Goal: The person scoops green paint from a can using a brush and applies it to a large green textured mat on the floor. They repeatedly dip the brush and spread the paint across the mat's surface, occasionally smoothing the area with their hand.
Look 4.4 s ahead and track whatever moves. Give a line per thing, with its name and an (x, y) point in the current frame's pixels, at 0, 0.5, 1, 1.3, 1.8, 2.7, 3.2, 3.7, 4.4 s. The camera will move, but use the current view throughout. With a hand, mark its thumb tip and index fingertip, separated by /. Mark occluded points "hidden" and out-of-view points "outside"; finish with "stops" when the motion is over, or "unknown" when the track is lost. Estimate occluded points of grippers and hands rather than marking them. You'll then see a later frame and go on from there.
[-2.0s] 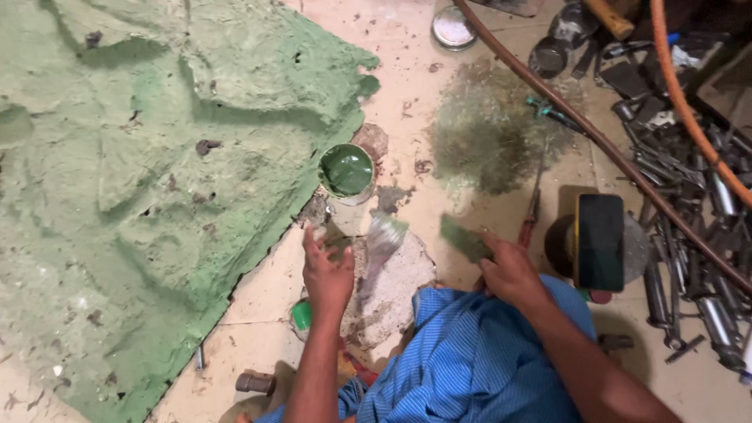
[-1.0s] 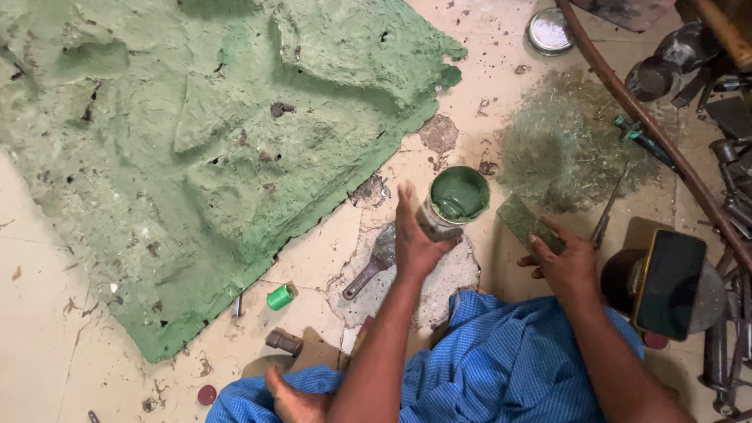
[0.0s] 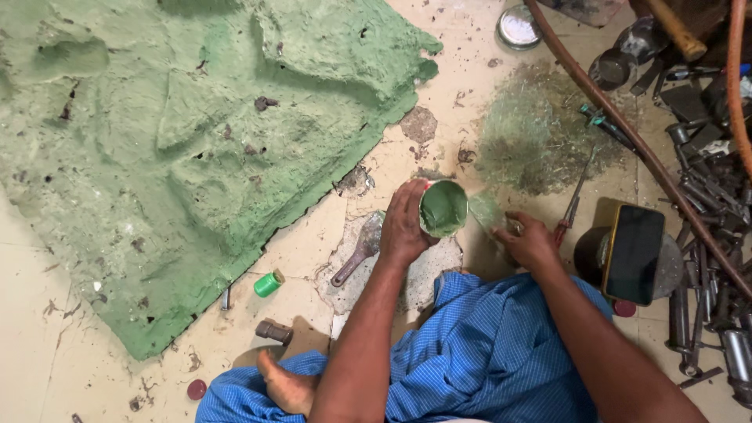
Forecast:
open can of green paint: (441, 208) (445, 214) (443, 212) (444, 212) (450, 216) (453, 215) (448, 204) (457, 201) (447, 200)
flat rectangular scraper blade: (490, 217) (508, 214) (462, 199) (468, 203) (465, 216) (454, 240) (448, 241) (454, 237) (465, 230)
left hand: (443, 235)/(426, 180) (439, 229)/(438, 184) (437, 234)/(438, 186) (440, 235)/(438, 185) (433, 233)/(444, 192) (427, 223)/(453, 193) (430, 221)/(447, 188) (438, 217)/(448, 182) (447, 221)/(431, 177)
right hand: (495, 231)/(509, 214) (515, 228)/(519, 205) (523, 241)/(471, 194) (503, 220)/(472, 192) (506, 249)/(471, 214) (460, 250)/(458, 227) (454, 248)/(449, 231) (462, 244)/(455, 230) (472, 244)/(469, 224)

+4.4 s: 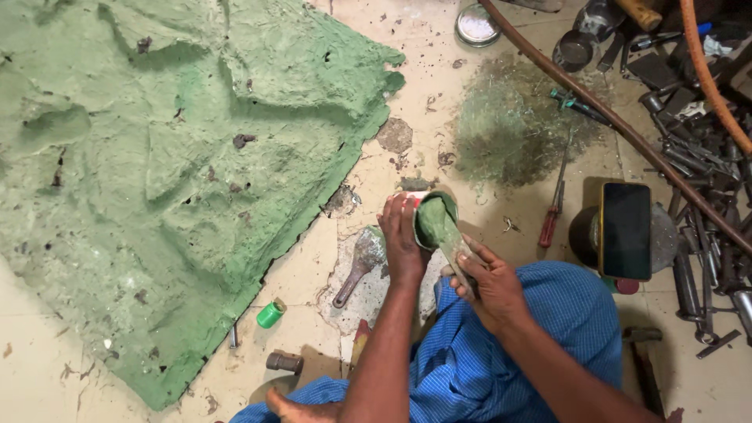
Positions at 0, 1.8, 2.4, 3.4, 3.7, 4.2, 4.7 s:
open can of green paint: (431, 217) (409, 210) (409, 210) (409, 210) (409, 210) (409, 210) (400, 214)
flat rectangular scraper blade: (452, 244) (508, 144) (500, 155) (524, 178) (526, 181) (511, 184) (408, 212)
left hand: (435, 237)/(412, 197) (237, 415)/(211, 410) (242, 412)/(218, 403) (239, 420)/(226, 413) (239, 419)/(229, 414) outside (432, 234)/(346, 218)
right hand: (460, 258)/(457, 238) (530, 150)/(518, 140) (512, 170)/(510, 155) (533, 193)/(538, 188) (547, 188)/(532, 189) (532, 189)/(520, 185) (433, 246)/(417, 222)

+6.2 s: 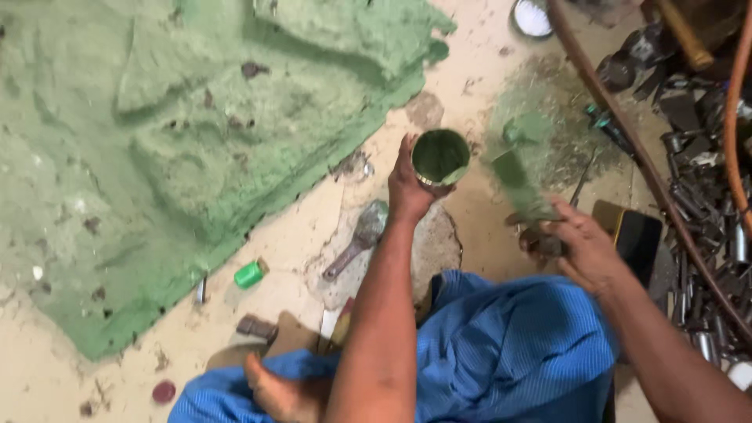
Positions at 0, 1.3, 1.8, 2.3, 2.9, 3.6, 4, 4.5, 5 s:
open can of green paint: (439, 160) (437, 156) (444, 129) (438, 146) (442, 163) (439, 162) (437, 149) stops
flat rectangular scraper blade: (521, 188) (483, 164) (506, 164) (516, 162) (529, 173) (468, 157) (520, 159) (501, 184) (531, 189)
right hand: (539, 221)/(522, 203) (491, 213)/(488, 188) (506, 199)/(504, 179) (542, 171)/(516, 163) (522, 211)/(516, 181) (491, 192)/(486, 163) (534, 205)/(531, 179) (507, 221)/(502, 195) (559, 195)/(524, 200)

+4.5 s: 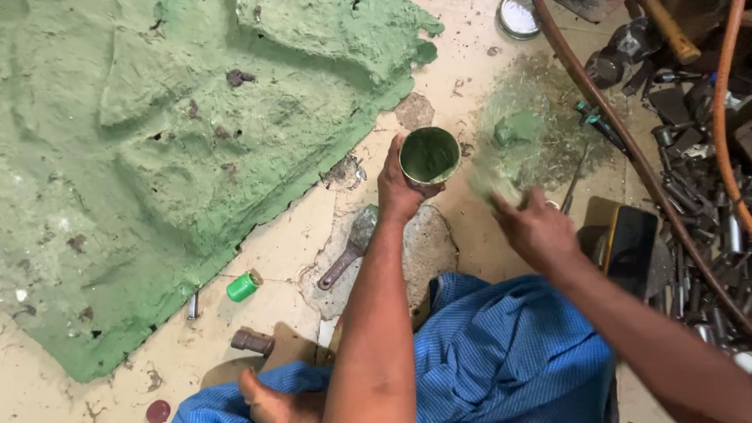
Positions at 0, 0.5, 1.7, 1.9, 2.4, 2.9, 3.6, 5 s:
open can of green paint: (429, 157) (424, 156) (423, 168) (419, 183) (421, 166) (420, 157) (419, 158) (442, 177)
flat rectangular scraper blade: (493, 188) (525, 191) (519, 203) (517, 231) (479, 174) (448, 146) (506, 188) (471, 236)
small green bottle: (243, 286) (243, 286) (243, 286) (243, 286) (243, 286) (243, 286) (243, 286) (416, 388)
left hand: (444, 191)/(396, 141) (440, 191)/(392, 141) (439, 192)/(390, 143) (438, 195)/(388, 144) (437, 196)/(390, 145) (436, 192)/(388, 141) (417, 188)/(379, 146) (411, 367)/(410, 342)
right hand: (501, 225)/(495, 199) (550, 196)/(516, 203) (531, 225)/(526, 210) (547, 214)/(519, 213) (485, 206)/(487, 192) (455, 192)/(453, 170) (518, 215)/(522, 201) (502, 274)/(494, 247)

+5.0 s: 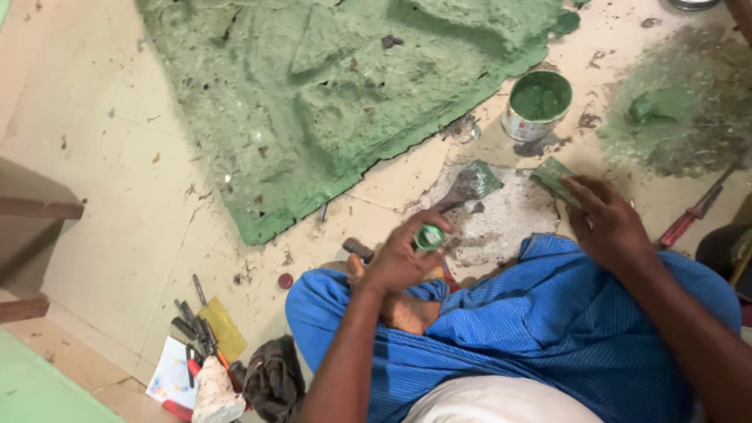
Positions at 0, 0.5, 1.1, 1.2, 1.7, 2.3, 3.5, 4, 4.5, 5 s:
flat rectangular scraper blade: (558, 183) (573, 189) (573, 189) (573, 189) (573, 189) (573, 189) (573, 189) (573, 189) (573, 189) (560, 179)
small green bottle: (428, 239) (444, 305) (462, 320) (464, 330) (470, 332) hidden (403, 279) (403, 264) (407, 249) (402, 179)
left hand: (444, 252)/(446, 229) (460, 312)/(463, 290) (456, 304)/(461, 300) (460, 307)/(463, 304) (472, 351)/(491, 296) (465, 305)/(463, 305) (412, 282)/(388, 247) (406, 277)/(395, 235) (421, 251)/(402, 230) (414, 186)/(399, 166)
right hand: (567, 212)/(563, 181) (517, 338)/(485, 307) (493, 354)/(487, 339) (486, 364)/(480, 350) (511, 354)/(488, 329) (504, 382)/(468, 321) (596, 175)/(621, 136) (633, 163)/(637, 126) (605, 168)/(605, 157) (573, 197)/(576, 162)

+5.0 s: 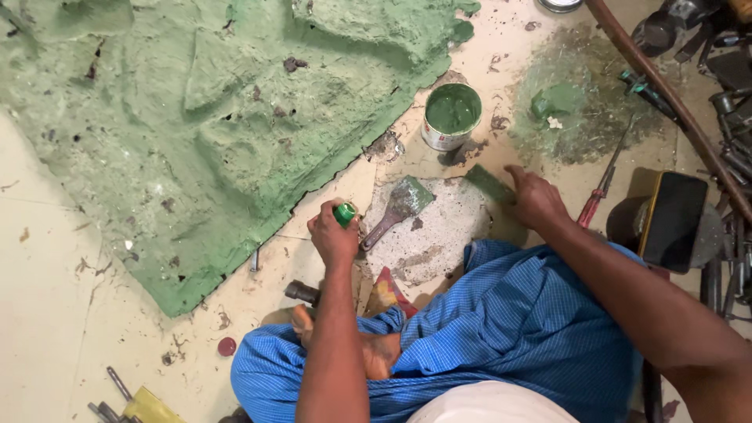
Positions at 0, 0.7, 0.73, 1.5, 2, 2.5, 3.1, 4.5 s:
flat rectangular scraper blade: (492, 187) (549, 164) (550, 165) (616, 130) (572, 146) (561, 127) (549, 121) (576, 141)
small green bottle: (344, 214) (384, 143) stops
left hand: (358, 220)/(338, 201) (345, 222)/(331, 206) (346, 223)/(330, 205) (243, 309)/(221, 293) (260, 320)/(244, 323) stops
right hand: (509, 204)/(505, 171) (562, 186)/(548, 169) (563, 190)/(548, 170) (631, 142)/(634, 127) (575, 152)/(604, 145) (569, 139)/(574, 130) (551, 131)/(576, 132) (583, 150)/(588, 136)

